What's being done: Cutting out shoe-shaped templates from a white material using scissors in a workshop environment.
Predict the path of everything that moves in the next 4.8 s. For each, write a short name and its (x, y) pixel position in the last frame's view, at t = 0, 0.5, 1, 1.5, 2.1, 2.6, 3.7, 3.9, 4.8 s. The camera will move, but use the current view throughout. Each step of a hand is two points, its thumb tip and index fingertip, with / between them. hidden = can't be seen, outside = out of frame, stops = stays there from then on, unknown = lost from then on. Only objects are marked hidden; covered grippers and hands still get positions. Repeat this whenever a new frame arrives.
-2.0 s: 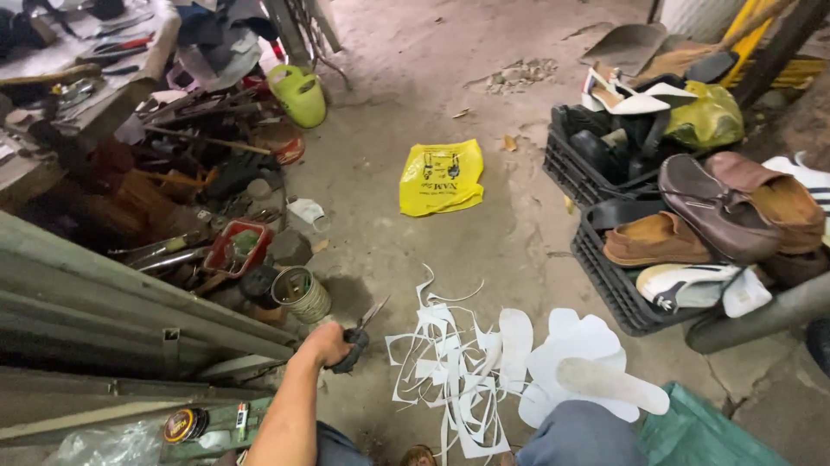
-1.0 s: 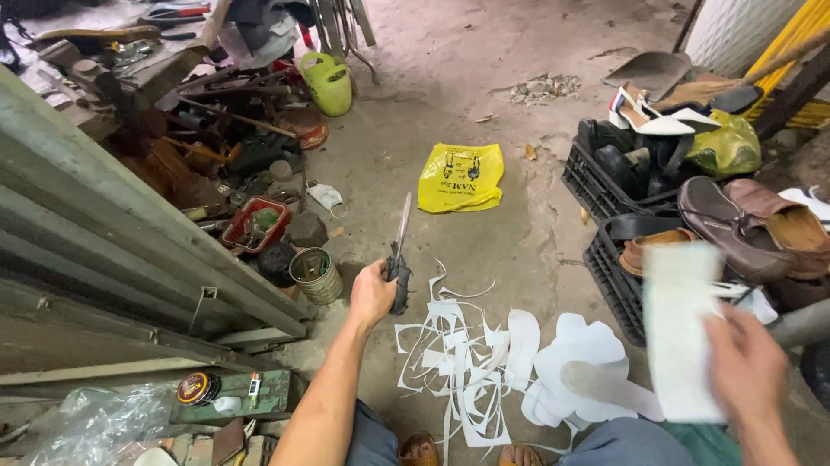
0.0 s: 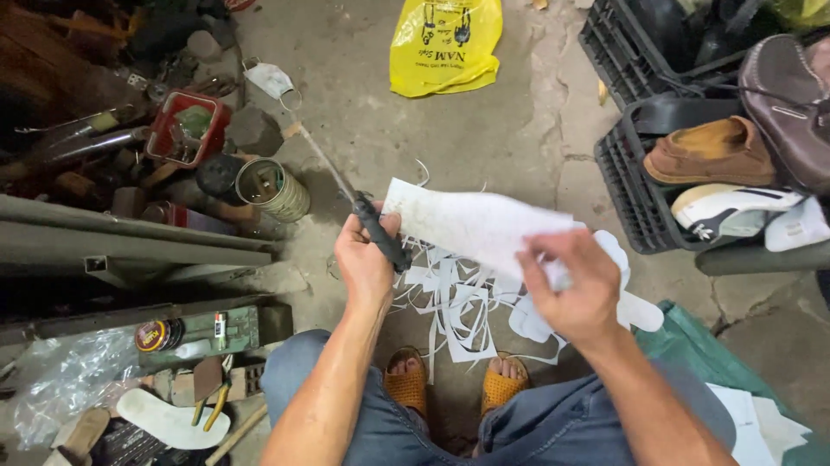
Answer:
large scissors with black wrapped handles: (359, 203) (416, 218) (440, 229) (487, 252) (494, 262) (492, 256) (505, 260) (506, 270) (502, 272)
stained white sheet with insole outline: (480, 230) (558, 203) (590, 196) (701, 202) (668, 207) (652, 212) (675, 149) (658, 147) (658, 136)
left hand: (398, 218)/(387, 208) (462, 246)/(450, 244) (479, 264)/(469, 263) (492, 292)/(485, 266) (486, 304)/(477, 259) (488, 301)/(482, 258) (484, 315)/(490, 282) (495, 319)/(500, 290) (486, 316)/(482, 276)
right hand: (515, 251)/(521, 243) (531, 223)/(505, 260) (539, 228)/(531, 260) (595, 210)/(578, 212) (570, 215)/(556, 239) (561, 216)/(556, 260) (589, 205)/(599, 198) (610, 202)/(645, 195) (587, 208)/(656, 156)

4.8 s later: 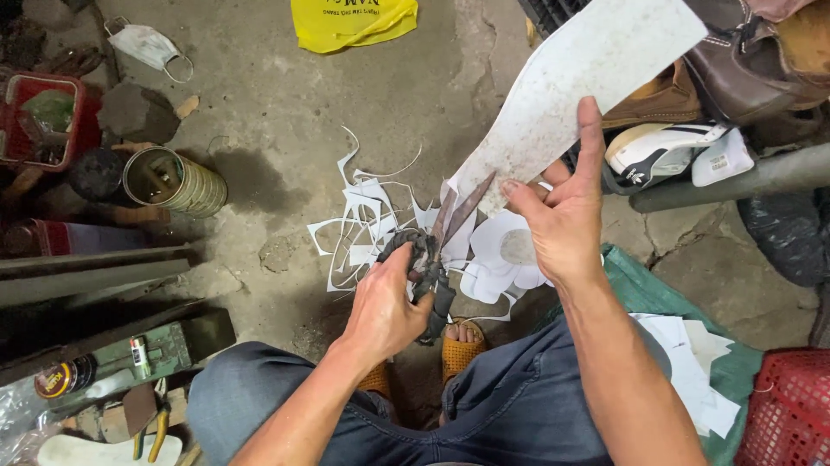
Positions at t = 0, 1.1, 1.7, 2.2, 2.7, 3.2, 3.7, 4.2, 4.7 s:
stained white sheet with insole outline: (577, 84) (544, 130) (553, 113) (555, 98) (544, 104) (532, 108) (530, 113) (524, 128) (515, 131)
left hand: (425, 298)/(416, 255) (433, 288)/(420, 253) (429, 291)/(422, 261) (422, 296)/(421, 262) (418, 288)/(426, 271) (418, 288)/(421, 259) (413, 284)/(411, 260) (417, 294)/(414, 253) (417, 301)/(409, 256)
right hand: (513, 171)/(577, 107) (470, 197)/(559, 145) (479, 188)/(569, 124) (500, 187)/(572, 106) (494, 201)/(548, 113) (484, 209)/(536, 122) (483, 204)/(526, 127) (499, 198)/(520, 143) (494, 201)/(513, 146)

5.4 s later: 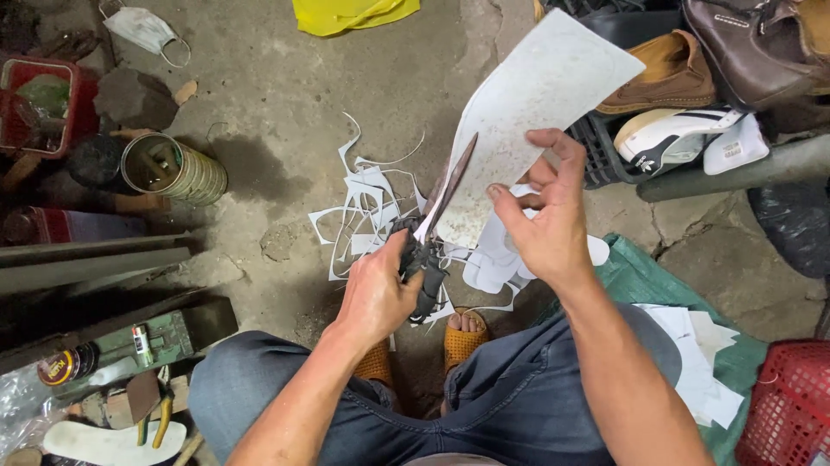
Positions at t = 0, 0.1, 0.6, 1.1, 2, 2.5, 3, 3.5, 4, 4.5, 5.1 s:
stained white sheet with insole outline: (525, 119) (520, 119) (539, 132) (519, 139) (511, 147) (512, 142) (498, 153) (497, 169) (490, 176) (493, 179) (481, 191)
right hand: (493, 186)/(533, 129) (508, 182)/(541, 131) (559, 154)/(531, 177) (537, 163)/(519, 189) (521, 168)/(488, 183) (523, 163)/(497, 193) (502, 167)/(487, 207) (526, 159)/(522, 199) (515, 160)/(518, 201) (513, 157)/(515, 194) (498, 162)/(509, 201)

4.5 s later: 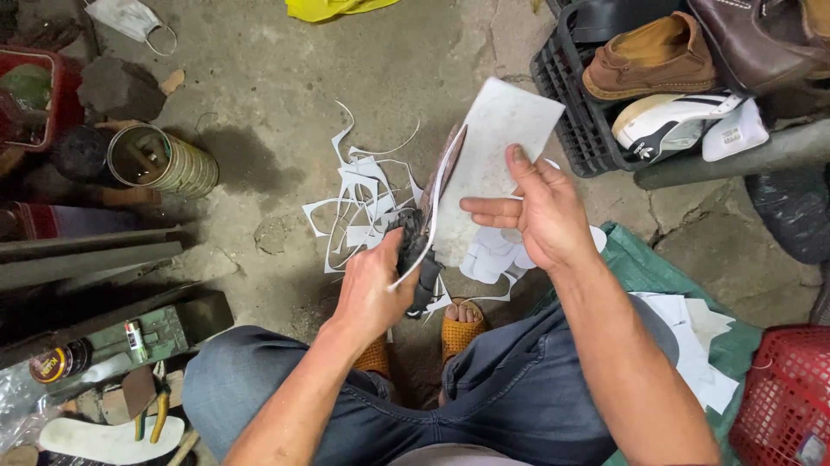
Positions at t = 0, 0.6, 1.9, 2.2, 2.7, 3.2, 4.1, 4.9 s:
stained white sheet with insole outline: (488, 166) (475, 179) (462, 203) (463, 203) (467, 201) (482, 198) (493, 207) (508, 210)
right hand: (507, 142)/(510, 181) (493, 148)/(503, 188) (468, 177)/(476, 205) (468, 176)/(477, 204) (473, 174)/(477, 198) (499, 182)/(492, 188) (492, 188)/(502, 201) (494, 181)/(512, 194)

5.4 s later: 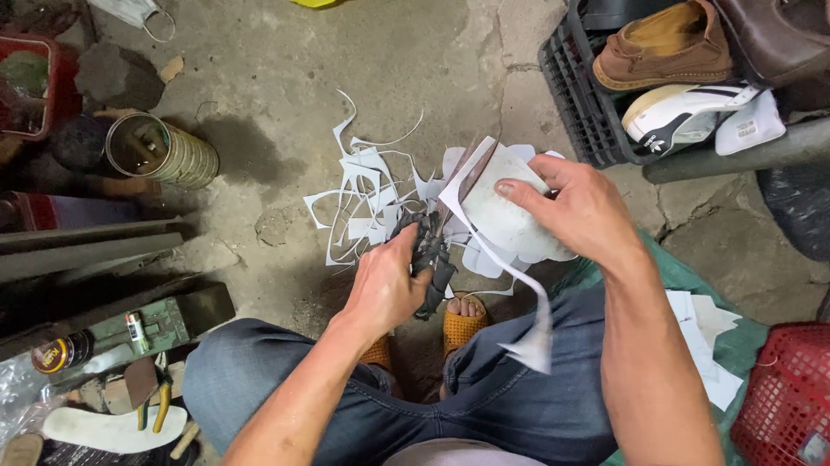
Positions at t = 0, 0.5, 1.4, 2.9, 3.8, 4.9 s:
large scissors with black wrapped handles: (438, 220) (444, 224) (426, 215) (424, 208) (434, 212) (434, 215)
stained white sheet with insole outline: (512, 208) (524, 210) (500, 179) (572, 150) (605, 98) (578, 96)
left hand: (424, 275)/(418, 234) (423, 280)/(422, 243) (420, 273)/(417, 238) (423, 259)/(409, 217) (424, 266)/(417, 227) (428, 272)/(414, 224)
right hand: (499, 182)/(516, 193) (519, 184)/(531, 189) (513, 171)/(533, 147) (472, 169)/(475, 161) (507, 163)/(509, 161) (502, 167)/(496, 174)

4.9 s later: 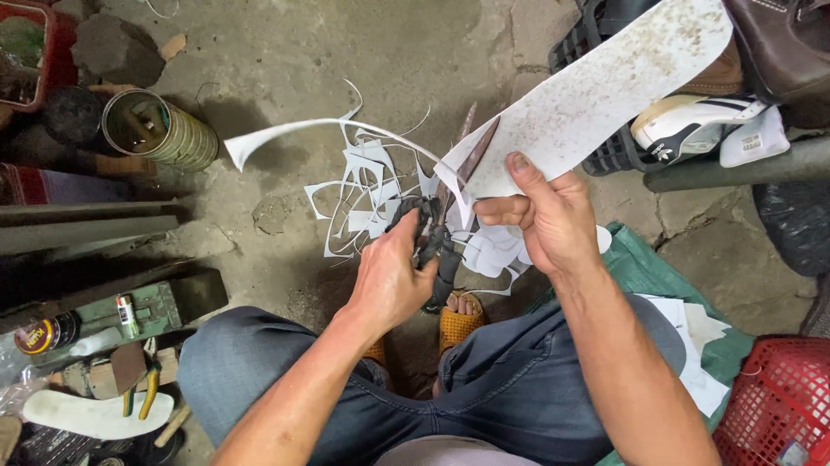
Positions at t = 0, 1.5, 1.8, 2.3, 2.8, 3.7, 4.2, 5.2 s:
stained white sheet with insole outline: (597, 98) (551, 92) (559, 100) (555, 111) (539, 119) (535, 120) (534, 123) (525, 130)
left hand: (433, 267)/(421, 218) (426, 268)/(426, 239) (425, 273)/(426, 241) (427, 271)/(416, 229) stops
right hand: (514, 166)/(508, 172) (550, 140)/(567, 129) (558, 133)/(554, 141) (560, 135)/(549, 153) (546, 140)/(537, 159) (541, 142)/(534, 164) (542, 141)/(533, 163) (528, 146)/(531, 165)

